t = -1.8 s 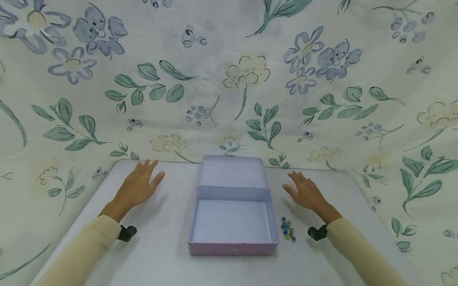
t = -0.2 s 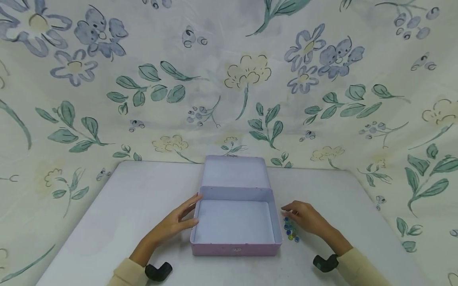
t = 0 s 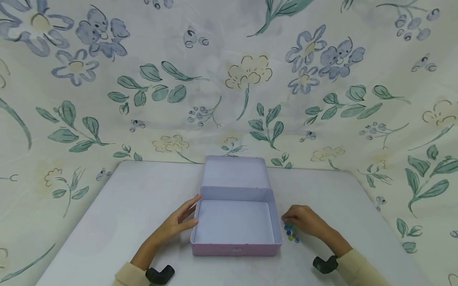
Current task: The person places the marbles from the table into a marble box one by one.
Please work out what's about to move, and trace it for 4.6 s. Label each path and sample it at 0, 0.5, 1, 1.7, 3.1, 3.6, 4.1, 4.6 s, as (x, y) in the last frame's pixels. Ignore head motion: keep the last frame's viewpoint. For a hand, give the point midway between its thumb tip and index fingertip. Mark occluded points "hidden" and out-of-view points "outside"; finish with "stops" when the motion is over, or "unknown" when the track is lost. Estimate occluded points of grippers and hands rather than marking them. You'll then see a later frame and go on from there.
blue glass marble: (286, 221) (286, 216) (286, 212) (266, 200) (226, 208) (225, 212) (226, 214) (227, 216)
right hand: (272, 218) (272, 218) (273, 211) (253, 198) (214, 207) (214, 211) (214, 217) (213, 215)

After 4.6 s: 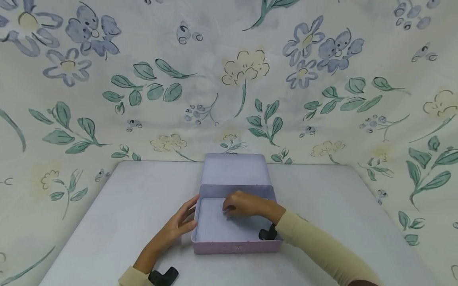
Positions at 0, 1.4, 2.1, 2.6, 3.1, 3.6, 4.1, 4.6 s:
green glass marble: (290, 220) (290, 220) (290, 220) (288, 219) (288, 220) (288, 217) (288, 207) (274, 199)
right hand: (213, 213) (257, 194) (279, 210) (275, 219) (276, 221) (278, 218) (275, 206) (261, 200)

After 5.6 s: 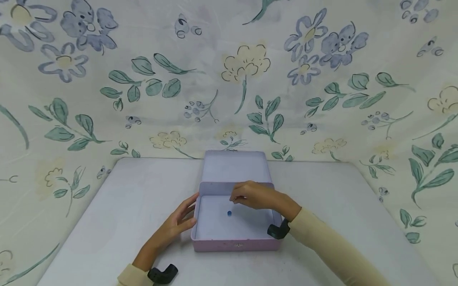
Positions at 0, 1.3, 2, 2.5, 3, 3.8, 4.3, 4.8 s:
right hand: (222, 201) (221, 206) (219, 197) (232, 199) (263, 198) (292, 215) stops

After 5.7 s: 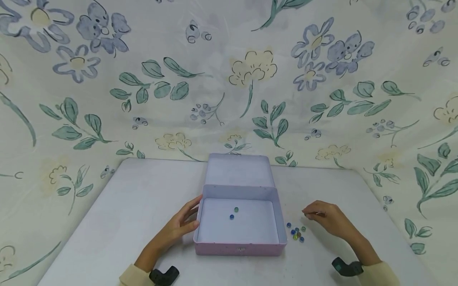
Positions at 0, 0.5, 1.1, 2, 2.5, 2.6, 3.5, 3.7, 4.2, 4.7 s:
green glass marble: (306, 214) (293, 211) (276, 203) (240, 206) (234, 206) (233, 206) (230, 214) (257, 218) stops
right hand: (293, 214) (280, 211) (263, 203) (231, 205) (225, 206) (225, 207) (223, 212) (223, 212) (223, 209) (238, 201)

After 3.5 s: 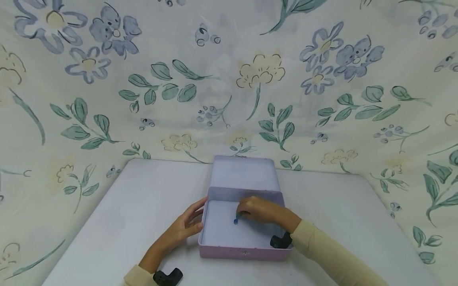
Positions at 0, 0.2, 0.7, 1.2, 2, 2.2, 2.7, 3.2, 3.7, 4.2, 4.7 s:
green glass marble: (240, 217) (266, 222) stops
dark blue glass marble: (294, 229) (294, 229) (294, 229) (294, 229) (294, 229) (294, 229) (294, 229) (293, 229) (294, 229) (296, 222) (289, 212)
right hand: (228, 215) (228, 215) (228, 212) (243, 204) (288, 213) (288, 219) (280, 229) (279, 228) (279, 227) (283, 221) (276, 211)

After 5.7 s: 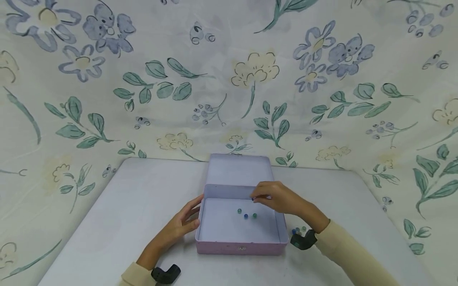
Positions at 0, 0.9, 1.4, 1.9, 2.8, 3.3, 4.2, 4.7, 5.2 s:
dark blue glass marble: (254, 199) (236, 203) (235, 207) (236, 212) (241, 217) stops
right hand: (241, 201) (225, 205) (222, 206) (224, 212) (222, 209) (230, 198) (281, 211) (291, 229) (290, 226)

